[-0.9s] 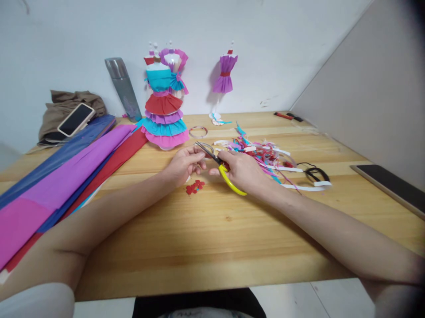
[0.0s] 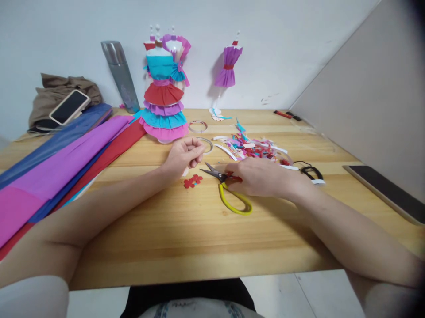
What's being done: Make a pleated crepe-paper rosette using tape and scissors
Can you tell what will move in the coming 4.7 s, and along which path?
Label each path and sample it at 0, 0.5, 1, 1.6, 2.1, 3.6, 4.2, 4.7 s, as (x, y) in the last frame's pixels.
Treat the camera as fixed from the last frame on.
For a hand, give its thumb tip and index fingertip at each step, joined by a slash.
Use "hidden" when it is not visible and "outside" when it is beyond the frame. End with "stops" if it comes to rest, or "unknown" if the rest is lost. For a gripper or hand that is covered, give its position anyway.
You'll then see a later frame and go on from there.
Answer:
purple and cream pleated paper rosette: (181, 170) (181, 170) (181, 170) (181, 170) (179, 173) (192, 110) (191, 89) (207, 90)
left hand: (212, 146)/(200, 149) (220, 158)/(207, 161) (218, 161)/(210, 162) (196, 165)/(203, 159) (175, 173)/(173, 168) (191, 119)/(188, 113) (205, 83)/(199, 96) (209, 82)/(212, 88)
right hand: (234, 180)/(231, 180) (216, 157)/(212, 157) (217, 158)/(219, 165) (224, 147)/(230, 151) (207, 147)/(214, 150) (195, 97)/(206, 113) (220, 82)/(226, 94) (232, 83)/(228, 95)

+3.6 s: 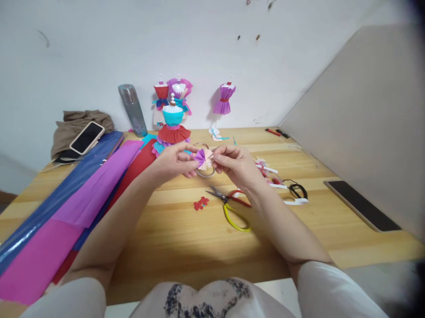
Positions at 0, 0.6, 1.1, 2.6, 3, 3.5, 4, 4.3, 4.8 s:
purple and cream pleated paper rosette: (205, 159) (205, 146) (217, 146) (220, 155) (223, 157) (224, 160) (222, 163) (221, 166) (217, 172)
left hand: (204, 166)/(199, 156) (214, 143)/(209, 147) (216, 137)/(218, 144) (229, 146)/(225, 151) (232, 149)/(226, 155) (233, 153)/(227, 161) (236, 163)/(225, 170) (235, 166)/(223, 173) (225, 184)/(213, 186)
right hand: (209, 156)/(214, 160) (226, 150)/(230, 154) (234, 151)/(232, 158) (231, 153)/(235, 159) (231, 155)/(233, 163) (231, 156)/(232, 163) (229, 160)/(230, 164) (227, 163)/(230, 166) (217, 180)/(225, 171)

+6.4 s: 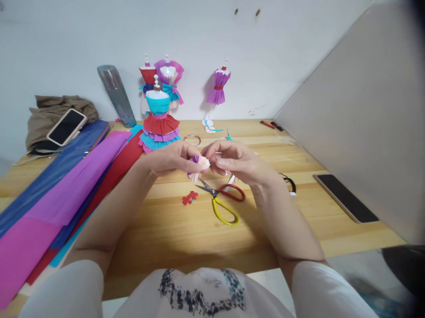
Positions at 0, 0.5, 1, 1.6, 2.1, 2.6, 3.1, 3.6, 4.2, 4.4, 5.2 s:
purple and cream pleated paper rosette: (199, 166) (199, 158) (200, 159) (201, 151) (202, 149) (203, 148) (201, 146) (201, 145) (203, 150) (202, 151) (199, 146)
left hand: (210, 176)/(203, 175) (210, 163)/(202, 165) (213, 165)/(202, 165) (208, 146)/(200, 155) (209, 143)/(204, 152) (211, 142)/(203, 151) (208, 138)/(205, 146) (207, 140)/(206, 145) (212, 148)/(204, 153) (211, 153)/(205, 156) (208, 145)/(203, 147)
right hand: (213, 165)/(208, 161) (203, 159)/(213, 160) (204, 157)/(214, 163) (204, 149)/(210, 156) (211, 149)/(206, 153) (207, 153)/(203, 155) (203, 156)/(197, 161) (209, 150)/(210, 157) (211, 147)/(216, 153) (209, 147)/(215, 156) (207, 148)/(213, 151)

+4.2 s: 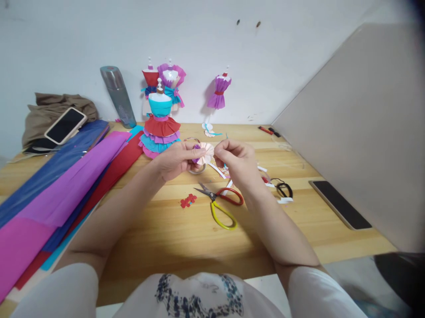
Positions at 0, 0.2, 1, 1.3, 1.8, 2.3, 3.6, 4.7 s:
left hand: (213, 152)/(205, 157) (211, 157)/(205, 159) (209, 149)/(204, 151) (213, 154)/(206, 152) (213, 154)/(210, 151) (215, 153)/(211, 144) (214, 150)/(207, 149) (202, 141)/(201, 145)
right hand: (211, 150)/(216, 157) (209, 151)/(216, 159) (208, 151)/(213, 155) (212, 153)/(213, 158) (214, 152)/(215, 160) (215, 150)/(216, 156) (210, 151)/(207, 157) (210, 156)/(204, 155)

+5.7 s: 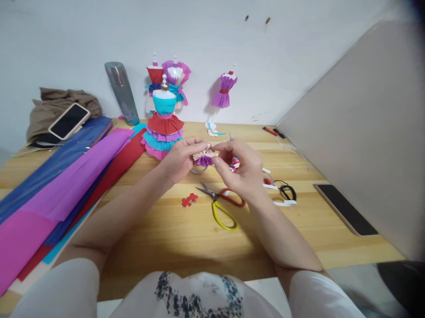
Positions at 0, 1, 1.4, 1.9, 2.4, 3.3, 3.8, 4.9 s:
purple and cream pleated paper rosette: (205, 157) (205, 158) (206, 159) (206, 161) (206, 162) (204, 165) (207, 166) (210, 154)
left hand: (212, 144)/(209, 149) (217, 143)/(208, 150) (218, 146)/(209, 151) (220, 150)/(209, 152) (218, 150)/(209, 152) (219, 155)/(209, 157) (221, 157)/(214, 159) (220, 163)/(212, 160)
right hand: (213, 156)/(212, 155) (211, 161)/(216, 164) (210, 163)/(215, 162) (210, 162)/(216, 160) (207, 165)/(217, 162) (212, 157)/(215, 164) (209, 158)/(218, 162) (211, 154)/(220, 158)

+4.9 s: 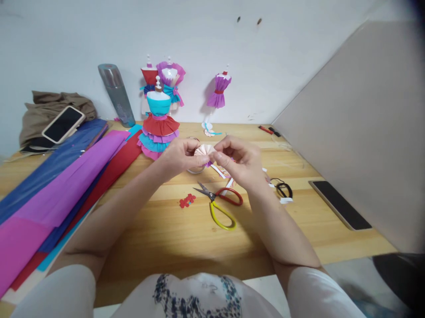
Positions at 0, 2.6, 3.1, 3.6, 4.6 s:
left hand: (215, 163)/(207, 161) (207, 160)/(202, 162) (211, 157)/(209, 151) (211, 155)/(207, 152) (212, 154)/(210, 149)
right hand: (206, 155)/(215, 158) (201, 153)/(204, 148) (204, 147)/(212, 147) (205, 151)/(210, 154) (212, 152)/(213, 154)

